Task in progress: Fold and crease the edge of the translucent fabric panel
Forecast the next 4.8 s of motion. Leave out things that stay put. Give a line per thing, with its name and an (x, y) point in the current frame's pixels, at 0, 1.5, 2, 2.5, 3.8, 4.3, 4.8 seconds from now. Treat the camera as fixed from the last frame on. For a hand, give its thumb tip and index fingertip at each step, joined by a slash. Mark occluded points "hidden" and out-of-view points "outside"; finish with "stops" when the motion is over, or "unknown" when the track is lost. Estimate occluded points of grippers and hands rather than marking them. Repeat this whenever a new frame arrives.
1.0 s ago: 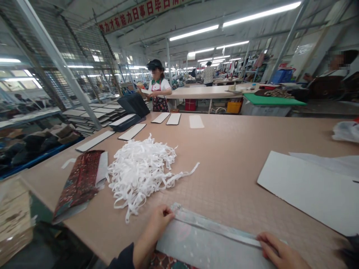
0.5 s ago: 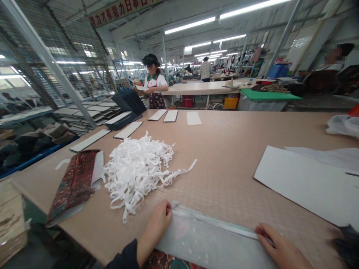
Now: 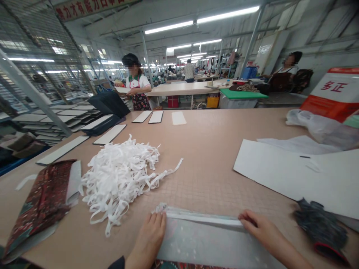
translucent-backed patterned fabric panel: (208, 243) (216, 230) (216, 234) (218, 234) (228, 230) (225, 229) (223, 228)
white tape strip: (203, 219) (201, 212) (194, 214) (208, 215) stops
left hand: (157, 224)/(166, 216) (202, 223)/(213, 217) (195, 223)/(205, 217) (194, 216)/(198, 219) (250, 220)/(256, 221) (247, 220)/(255, 217) (247, 219)/(255, 216)
right hand: (242, 221)/(242, 225) (262, 221)/(254, 215) (239, 229)/(231, 226) (269, 228)/(265, 229) (264, 221)/(260, 217) (261, 214)/(256, 212) (258, 211)/(254, 208)

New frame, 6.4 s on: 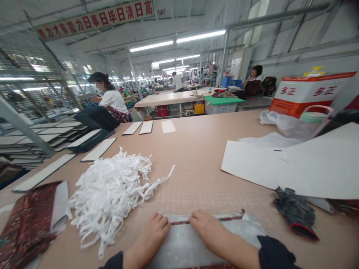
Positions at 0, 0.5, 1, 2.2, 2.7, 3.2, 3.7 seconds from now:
left hand: (168, 228)/(170, 228) (154, 235)/(157, 233) (152, 236)/(156, 235) (147, 237)/(150, 227) (151, 234)/(153, 231) (149, 235)/(153, 235) (151, 238)/(156, 227)
right hand: (201, 225)/(194, 227) (170, 225)/(166, 231) (158, 233)/(158, 235) (176, 225)/(172, 226) (164, 225)/(155, 221) (157, 222)/(154, 226) (156, 220)/(153, 222)

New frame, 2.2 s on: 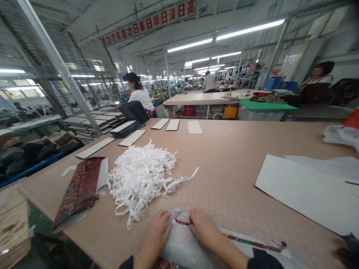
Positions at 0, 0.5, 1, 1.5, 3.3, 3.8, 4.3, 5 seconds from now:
translucent-backed patterned fabric panel: hidden hidden hidden hidden (222, 247) (240, 254) (239, 252) (218, 237)
left hand: (168, 224)/(171, 216) (172, 223)/(173, 221) (170, 223)/(173, 224) (171, 226)/(176, 219) unknown
right hand: (196, 224)/(192, 224) (185, 219)/(177, 212) (178, 214)/(174, 217) (177, 212)/(173, 213) outside (253, 246)/(245, 242) (297, 266)/(279, 251) (190, 181)/(187, 174)

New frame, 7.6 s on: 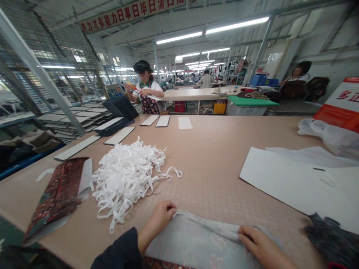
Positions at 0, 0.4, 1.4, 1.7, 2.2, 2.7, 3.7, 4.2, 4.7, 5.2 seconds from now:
translucent-backed patterned fabric panel: (202, 243) (192, 241) (195, 232) (203, 231) (202, 232) (202, 232) (216, 235) (227, 235) (252, 237) (274, 240)
white tape strip: (206, 223) (195, 225) (196, 220) (197, 220) (196, 219) (196, 219) (200, 219) (203, 218) (212, 219) (214, 218)
left hand: (174, 212)/(177, 214) (162, 217)/(162, 218) (162, 214)/(162, 215) (163, 213)/(163, 217) (162, 213)/(161, 214) (161, 214)/(162, 214) (162, 221)/(171, 216) (186, 224)/(195, 220) (201, 230)/(210, 223) (203, 231)/(216, 222)
right hand: (239, 235)/(241, 245) (229, 232)/(230, 240) (229, 229)/(232, 236) (230, 227)/(232, 235) (229, 225)/(232, 234) (230, 225)/(232, 234) (231, 225)/(232, 232) (231, 225)/(232, 230) (254, 230)/(254, 233) (265, 229)/(265, 232)

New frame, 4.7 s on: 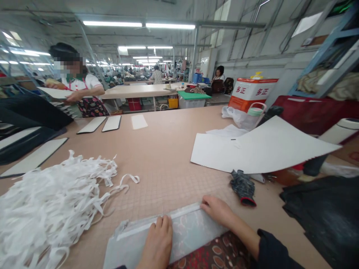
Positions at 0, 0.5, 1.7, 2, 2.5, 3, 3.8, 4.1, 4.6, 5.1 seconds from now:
translucent-backed patterned fabric panel: (178, 235) (184, 229) (172, 239) (171, 240) (180, 231) (185, 227) (189, 221) (188, 221) stops
white tape strip: (169, 217) (170, 215) (168, 219) (167, 219) (174, 215) (170, 218) (176, 213) stops
right hand: (203, 206)/(204, 208) (210, 200)/(211, 203) (217, 216)/(206, 207) (211, 212)/(202, 211) (207, 210)/(201, 213) (219, 206)/(216, 207) (213, 197)/(210, 198) (211, 195)/(209, 196) (211, 196)/(207, 194) (210, 192)/(206, 191)

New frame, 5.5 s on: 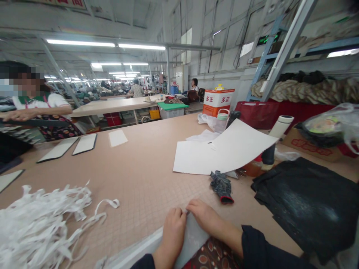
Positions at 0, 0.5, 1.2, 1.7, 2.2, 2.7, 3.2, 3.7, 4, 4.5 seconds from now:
translucent-backed patterned fabric panel: (175, 244) (168, 252) outside outside outside outside outside outside outside outside
left hand: (182, 219)/(185, 218) (150, 247)/(158, 240) outside outside outside outside outside outside outside outside
right hand: (193, 211)/(187, 213) (194, 221)/(187, 218) outside outside outside outside outside outside outside outside

